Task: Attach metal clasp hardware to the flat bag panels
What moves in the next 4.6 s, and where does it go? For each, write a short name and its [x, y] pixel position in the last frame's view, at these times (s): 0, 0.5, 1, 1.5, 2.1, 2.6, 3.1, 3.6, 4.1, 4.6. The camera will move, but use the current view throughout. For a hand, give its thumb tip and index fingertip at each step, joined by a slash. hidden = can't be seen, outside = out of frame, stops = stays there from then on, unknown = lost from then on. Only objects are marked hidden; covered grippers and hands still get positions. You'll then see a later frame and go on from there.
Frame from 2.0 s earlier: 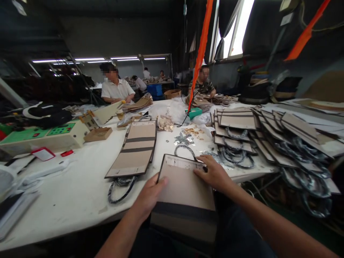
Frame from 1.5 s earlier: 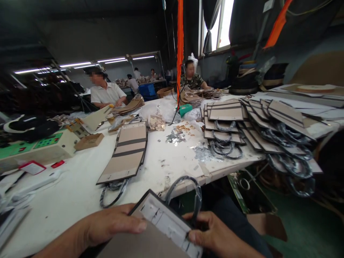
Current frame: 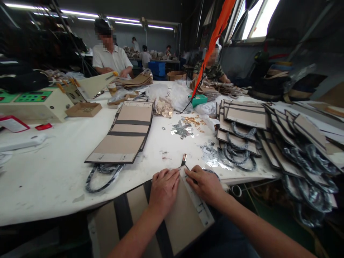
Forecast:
wooden-handled hand tool: hidden hidden hidden hidden hidden [230, 168] [202, 193] [203, 193] [207, 192] [198, 171]
small silver metal backing plate: hidden hidden hidden hidden hidden [206, 154] [181, 171] [181, 172] stops
left hand: [177, 177]/[181, 171] [176, 182]/[182, 173] [177, 182]/[181, 173] [177, 183]/[181, 173] [178, 184]/[181, 174] [178, 185]/[180, 174] [178, 185]/[180, 173] [178, 184]/[180, 173] [179, 179]/[182, 173] [180, 177]/[182, 175]
right hand: [188, 178]/[183, 170] [189, 179]/[184, 169] [192, 173]/[188, 167] [210, 163]/[207, 163] [210, 162]/[207, 163] [206, 158]/[206, 160] [183, 171]/[183, 172] [184, 170]/[185, 174] [186, 173]/[187, 176] [187, 150]/[192, 158]

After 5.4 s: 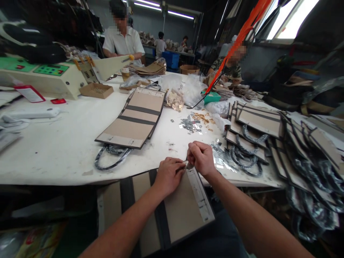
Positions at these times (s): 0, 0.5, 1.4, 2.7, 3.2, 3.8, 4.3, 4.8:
beige bag panel with black stripes and handles: [145, 202] [145, 202] [145, 203] [140, 216] [138, 182] [137, 180] [137, 177] [138, 175]
wooden-handled hand tool: [192, 162] [180, 164] [188, 160] hidden hidden hidden hidden hidden
small silver metal backing plate: [187, 166] [187, 166] [186, 168] [192, 171] [188, 157] [186, 160] stops
right hand: [189, 143]/[192, 157] [169, 154]/[183, 167] [189, 142]/[192, 157] [194, 174]/[199, 174] [189, 160]/[194, 164] [188, 165]/[193, 168] [191, 173]/[188, 170] [191, 178]/[189, 175]

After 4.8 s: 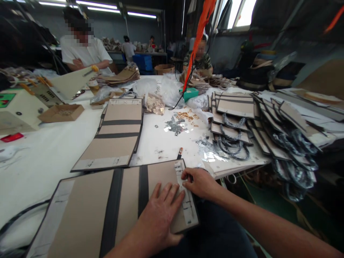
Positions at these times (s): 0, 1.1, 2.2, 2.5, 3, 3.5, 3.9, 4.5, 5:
wooden-handled hand tool: hidden hidden hidden hidden hidden hidden [202, 190] [189, 178] [188, 181]
small silver metal backing plate: hidden [204, 143] [181, 190] stops
right hand: [186, 184]/[183, 182] [204, 144]/[205, 145] [181, 190]/[182, 187] [182, 190]/[182, 188] [184, 187]/[181, 188] [184, 186]/[181, 187] [197, 162]/[199, 170] [209, 151]/[208, 162] [200, 160]/[201, 175]

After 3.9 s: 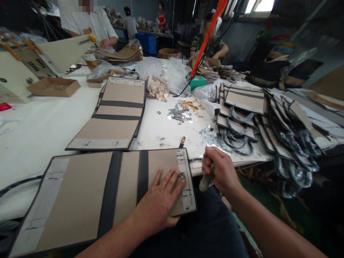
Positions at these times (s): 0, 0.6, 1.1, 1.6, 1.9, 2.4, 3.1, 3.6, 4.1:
wooden-handled hand tool: [207, 178] [194, 166] [196, 168] [179, 172] [182, 170] [181, 168] [180, 169] [188, 166] [180, 177]
right hand: [203, 150]/[204, 159] [220, 140]/[216, 152] [213, 147]/[210, 163] [194, 149]/[193, 165] [195, 148]/[195, 164] [192, 144]/[192, 159] [187, 144]/[190, 164] [200, 141]/[200, 161] [190, 149]/[192, 168]

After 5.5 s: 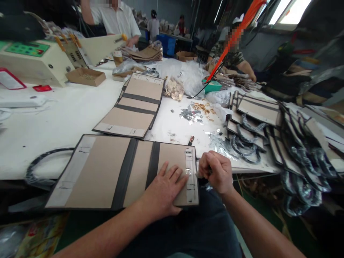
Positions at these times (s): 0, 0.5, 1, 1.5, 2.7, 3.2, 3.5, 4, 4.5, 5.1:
beige bag panel with black stripes and handles: [140, 172] [136, 182] [188, 220] hidden hidden hidden [180, 164] [225, 197] [222, 191] [222, 190]
wooden-handled hand tool: [202, 174] hidden hidden hidden hidden hidden hidden hidden [190, 164] [182, 163]
small silver metal backing plate: [189, 152] [190, 155] hidden hidden hidden hidden hidden [174, 200] stops
small silver metal backing plate: [188, 172] [190, 177] hidden hidden hidden hidden hidden [180, 174] stops
left hand: [186, 212]/[189, 178] [184, 222]/[188, 183] unknown
right hand: [207, 156]/[207, 173] [198, 194]/[191, 183] unknown

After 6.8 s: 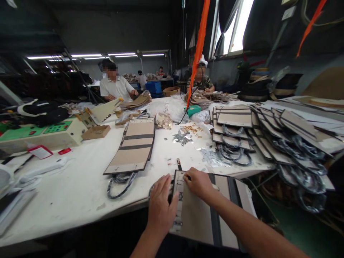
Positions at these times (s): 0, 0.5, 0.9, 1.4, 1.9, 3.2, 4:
beige bag panel with black stripes and handles: [224, 208] [220, 201] [221, 202] [224, 211] [219, 207] [216, 211] [224, 220]
left hand: [173, 192]/[170, 177] [177, 186]/[179, 175] [178, 185]/[179, 173] [179, 186]/[179, 174] [181, 189]/[179, 174] [181, 191]/[178, 175] [178, 177]/[175, 171]
right hand: [186, 177]/[186, 180] [187, 179]/[186, 182] [187, 178]/[187, 181] [195, 172]/[192, 172] [205, 171]/[203, 171] [182, 177]/[183, 178] [183, 178]/[185, 180]

